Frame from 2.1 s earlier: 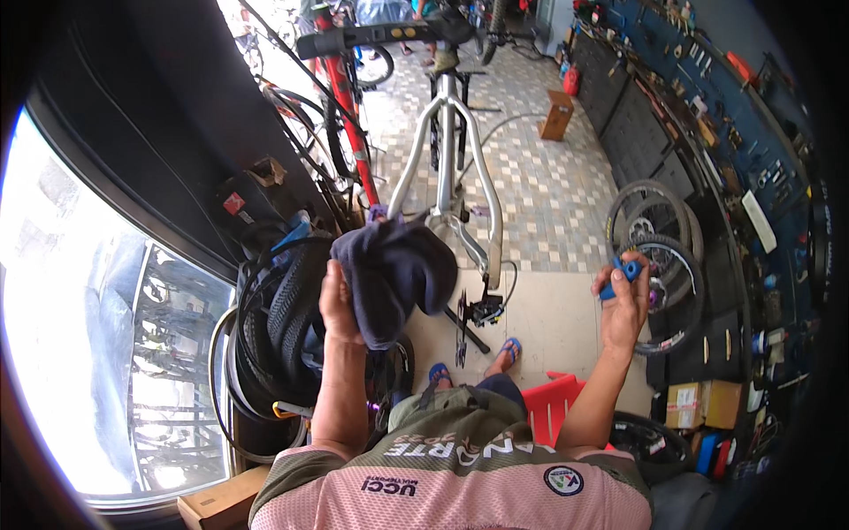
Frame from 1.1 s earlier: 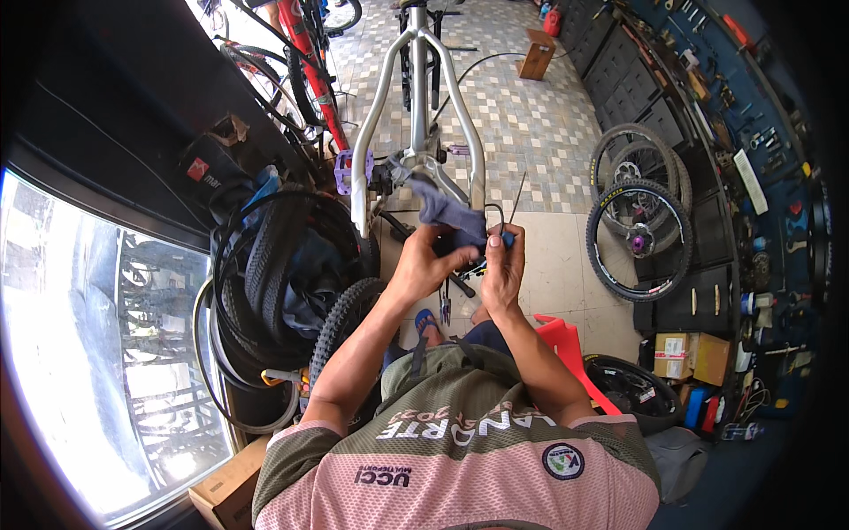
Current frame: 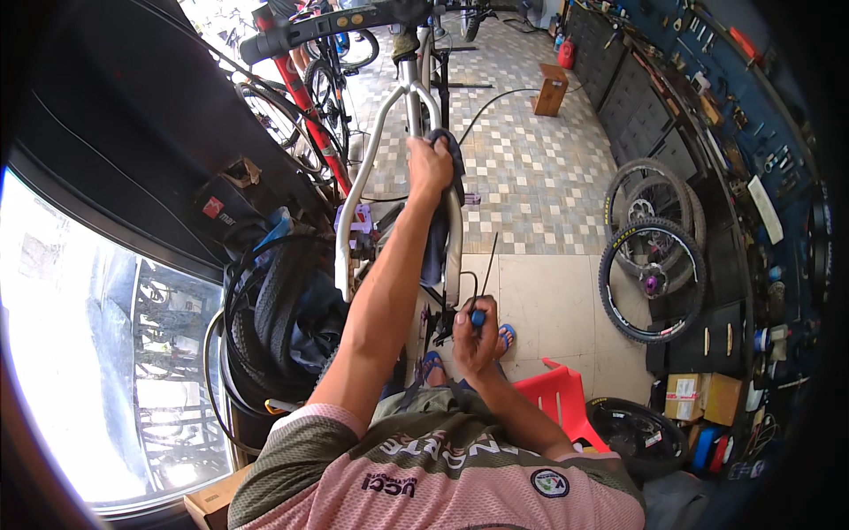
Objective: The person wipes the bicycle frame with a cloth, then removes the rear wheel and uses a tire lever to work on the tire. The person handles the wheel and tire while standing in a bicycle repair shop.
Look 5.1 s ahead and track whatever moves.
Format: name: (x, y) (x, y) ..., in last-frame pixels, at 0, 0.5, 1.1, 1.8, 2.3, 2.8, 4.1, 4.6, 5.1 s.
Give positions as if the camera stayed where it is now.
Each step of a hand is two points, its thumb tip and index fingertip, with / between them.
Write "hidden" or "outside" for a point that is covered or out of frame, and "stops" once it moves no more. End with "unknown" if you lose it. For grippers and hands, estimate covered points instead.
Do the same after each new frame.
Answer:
dark blue-grey cloth: (448, 166) (432, 111) (444, 221) (367, 255) (365, 257) (368, 254) (366, 258) (376, 200) (400, 126)
left hand: (441, 137)/(425, 144) (421, 84)/(395, 94) (447, 198)/(437, 214) (369, 244)/(349, 223) (369, 240)/(363, 230) (372, 232)/(359, 233) (365, 228)/(350, 208) (385, 147)/(372, 162) (403, 87)/(395, 102)

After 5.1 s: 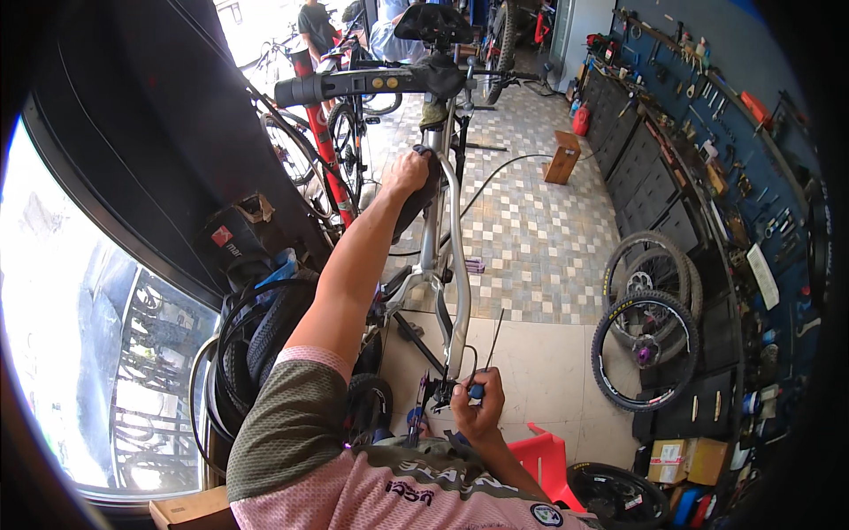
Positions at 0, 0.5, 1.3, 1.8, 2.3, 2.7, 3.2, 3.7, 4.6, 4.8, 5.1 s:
dark blue-grey cloth: (419, 189) (408, 221) (384, 291) (362, 334) (337, 347) (408, 328) (392, 349) (389, 352) (383, 363) (333, 338) (354, 349)
left hand: (427, 152)/(417, 165) (413, 173)/(406, 184) (376, 258)/(378, 260) (347, 353)/(349, 336) (315, 329)/(343, 320) (354, 283)/(385, 281) (363, 305)/(397, 313) (357, 321)/(385, 317) (350, 337)/(365, 330) (326, 353)/(334, 322) (355, 364)/(349, 336)
right hand: (456, 388)/(470, 384) (461, 381)/(471, 383) (468, 378)/(475, 379) (469, 381)/(475, 383) (461, 384)/(470, 383) (459, 382)/(469, 382) (455, 384)/(467, 383) (460, 381)/(468, 383) (464, 376)/(473, 378) stops

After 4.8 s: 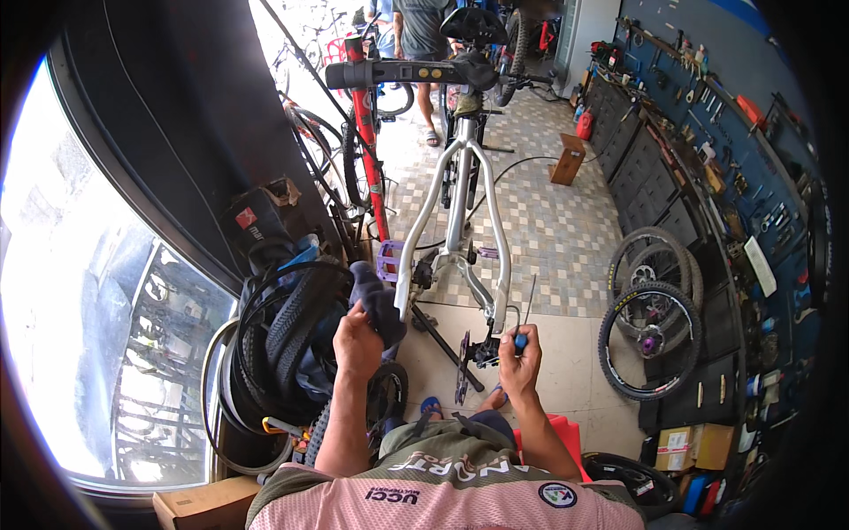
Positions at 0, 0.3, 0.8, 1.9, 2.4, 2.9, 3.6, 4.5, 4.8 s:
dark blue-grey cloth: (378, 302) (395, 316) (387, 289) (392, 296) (398, 308) (412, 312) (404, 314) stops
left hand: (371, 317)/(380, 286) (396, 330)/(390, 304) (380, 298)/(393, 286) (401, 312)/(394, 293) (398, 316)/(395, 293) (392, 284)/(392, 274) (398, 297)/(401, 285) (400, 299)/(397, 286) (402, 305)/(400, 286)

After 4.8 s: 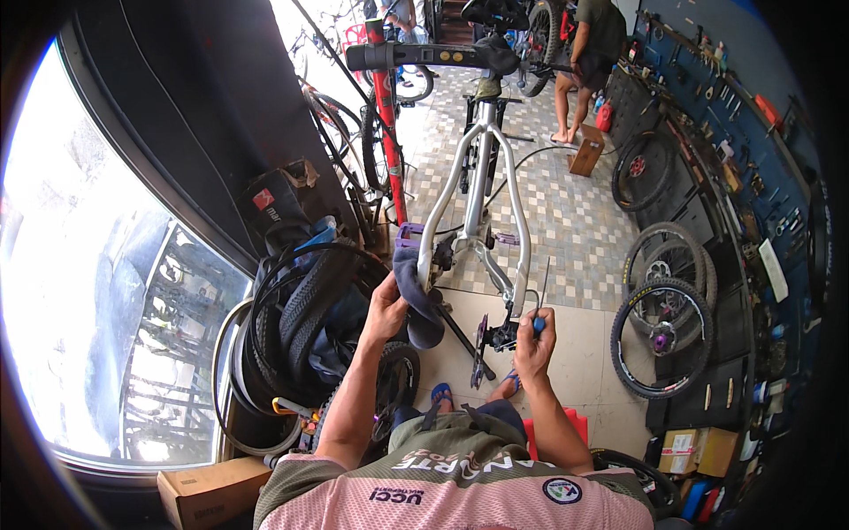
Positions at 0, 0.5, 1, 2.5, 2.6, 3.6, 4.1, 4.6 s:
dark blue-grey cloth: (418, 301) (414, 302) (411, 300) (411, 305) (412, 312) (426, 323) (449, 302) (447, 307)
left hand: (418, 286)/(417, 267) (415, 295)/(420, 284) (414, 287)/(418, 277) (419, 295)/(418, 273) (419, 301)/(415, 277) (399, 299)/(415, 291) (417, 269)/(428, 269) (422, 286)/(437, 280)

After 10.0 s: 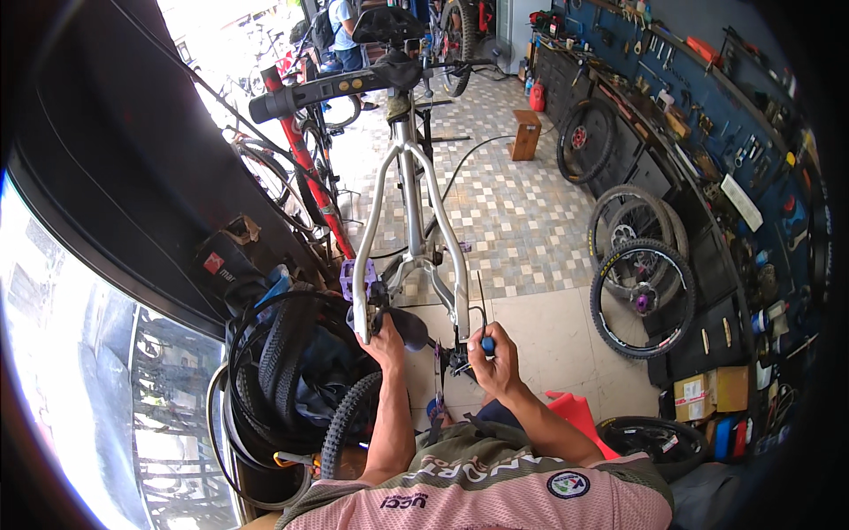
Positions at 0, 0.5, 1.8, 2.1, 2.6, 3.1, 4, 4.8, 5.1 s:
dark blue-grey cloth: (407, 327) (404, 329) (401, 331) (405, 325) (408, 326) (402, 335) (438, 348) (437, 358) (442, 333)
left hand: (382, 314)/(373, 307) (388, 312)/(370, 305) (383, 315)/(373, 310) (380, 315)/(373, 310) (387, 313)/(372, 308) (391, 319)/(375, 310) (407, 333)/(445, 321) (418, 340)/(439, 334) (435, 338)/(451, 333)

